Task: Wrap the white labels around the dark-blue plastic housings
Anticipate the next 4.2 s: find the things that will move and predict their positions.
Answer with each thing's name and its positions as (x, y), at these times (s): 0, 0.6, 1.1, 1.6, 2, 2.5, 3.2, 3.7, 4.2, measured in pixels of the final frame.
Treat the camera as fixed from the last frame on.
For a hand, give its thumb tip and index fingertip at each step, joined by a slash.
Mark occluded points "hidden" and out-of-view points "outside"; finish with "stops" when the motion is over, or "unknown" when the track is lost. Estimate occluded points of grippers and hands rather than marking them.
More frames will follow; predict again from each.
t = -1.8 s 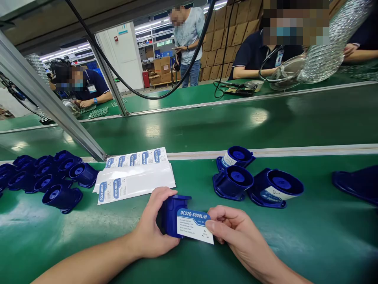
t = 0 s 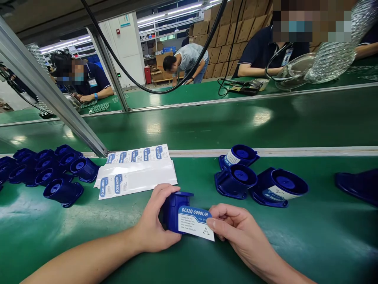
right hand: (205, 217)/(207, 223) (205, 216)/(208, 224) (205, 215)/(208, 223) (205, 216)/(208, 226) (205, 215)/(208, 225) (204, 216)/(208, 225) (209, 220)/(214, 228) stops

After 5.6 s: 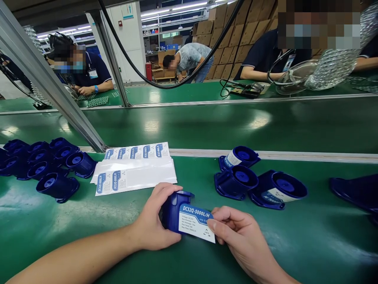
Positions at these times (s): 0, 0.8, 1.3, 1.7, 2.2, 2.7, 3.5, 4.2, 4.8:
dark-blue plastic housing: (176, 211) (176, 212) (189, 226) (187, 223) (189, 228) (185, 193) (184, 217) (185, 224) (182, 223)
white and blue label: (197, 222) (194, 221) (204, 237) (199, 227) (199, 241) (193, 190) (190, 220) (192, 227) (189, 223)
left hand: (177, 230)/(185, 191) (174, 228)/(181, 192) (184, 234)/(198, 211) (181, 233)/(195, 207) (186, 235)/(197, 214) unknown
right hand: (206, 217)/(212, 229) (201, 208)/(209, 226) (189, 225)/(189, 198) (184, 243)/(188, 196) (189, 233)/(194, 211) (187, 224)/(199, 177) (188, 231)/(188, 199) (190, 241)/(190, 217) (188, 236)/(183, 204)

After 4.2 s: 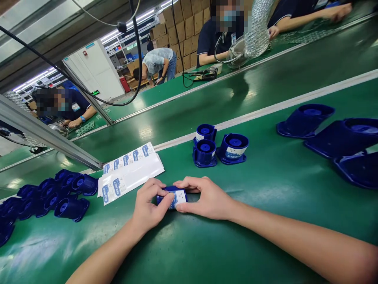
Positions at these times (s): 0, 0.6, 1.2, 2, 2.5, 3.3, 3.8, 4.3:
white and blue label: (177, 198) (177, 197) (178, 199) (179, 200) (181, 202) (180, 207) (176, 206) (179, 203)
left hand: (171, 194)/(168, 198) (177, 208)/(169, 189) (182, 207)/(170, 196) (178, 195)/(171, 196) (177, 191)/(171, 184) (168, 192)/(168, 183) (161, 190)/(165, 179) (166, 194)/(166, 180)
right hand: (177, 209)/(175, 193) (179, 207)/(170, 186) (180, 214)/(172, 191) (182, 207)/(173, 191) (179, 195)/(175, 191) (171, 203)/(172, 194) (174, 217)/(163, 191) (170, 218)/(165, 203)

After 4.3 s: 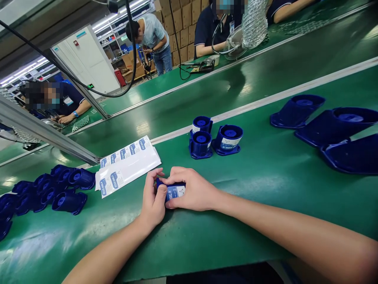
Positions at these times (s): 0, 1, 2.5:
white and blue label: (175, 192) (178, 197) (168, 198)
right hand: (167, 207)/(162, 193) (174, 187)/(170, 182) (172, 192)/(167, 175)

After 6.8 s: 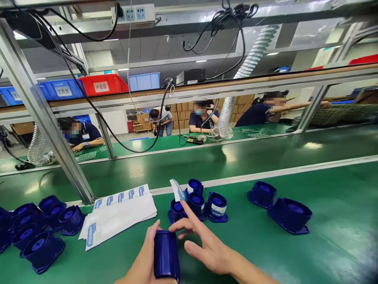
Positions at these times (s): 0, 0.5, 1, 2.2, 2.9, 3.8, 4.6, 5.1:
dark-blue plastic housing: (166, 254) (167, 249) (168, 251) (155, 234) (158, 243) (159, 247) stops
white and blue label: (177, 191) (176, 196) (171, 201) (177, 225) (174, 246) (172, 247) stops
left hand: outside/(157, 220) (171, 272)/(160, 230) outside/(159, 229) (159, 248)/(155, 218) (163, 255)/(160, 218) stops
right hand: (185, 241)/(182, 199) (178, 241)/(179, 207) outside/(173, 213) (184, 228)/(187, 233) (177, 239)/(184, 255) (175, 240)/(185, 258) (175, 245)/(185, 260) (175, 248)/(185, 260)

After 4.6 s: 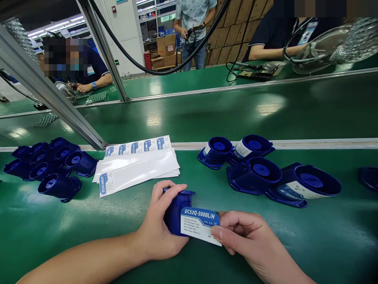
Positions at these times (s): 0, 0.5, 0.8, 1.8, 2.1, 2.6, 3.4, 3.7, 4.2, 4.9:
dark-blue plastic housing: (178, 211) (179, 212) (178, 211) (178, 212) (178, 212) (178, 212) (180, 215) (191, 224) (193, 225) (188, 204)
white and blue label: (201, 226) (201, 225) (200, 225) (200, 224) (200, 223) (200, 223) (197, 223) (205, 234) (204, 232) (197, 202)
left hand: (186, 227)/(188, 187) (186, 226)/(188, 186) (186, 227)/(188, 187) (186, 226)/(188, 187) (186, 226)/(188, 187) (186, 226)/(188, 187) (186, 225)/(190, 191) (194, 230)/(203, 208) (190, 231)/(205, 210) (216, 245)/(172, 181)
right hand: (207, 226)/(218, 242) (207, 230)/(219, 241) (207, 231)/(221, 243) (207, 224)/(216, 239) (207, 223)/(218, 238) (205, 231)/(217, 239) (205, 213)/(218, 234) (196, 227)/(192, 192) (188, 249)/(190, 198) (190, 242)/(204, 171)

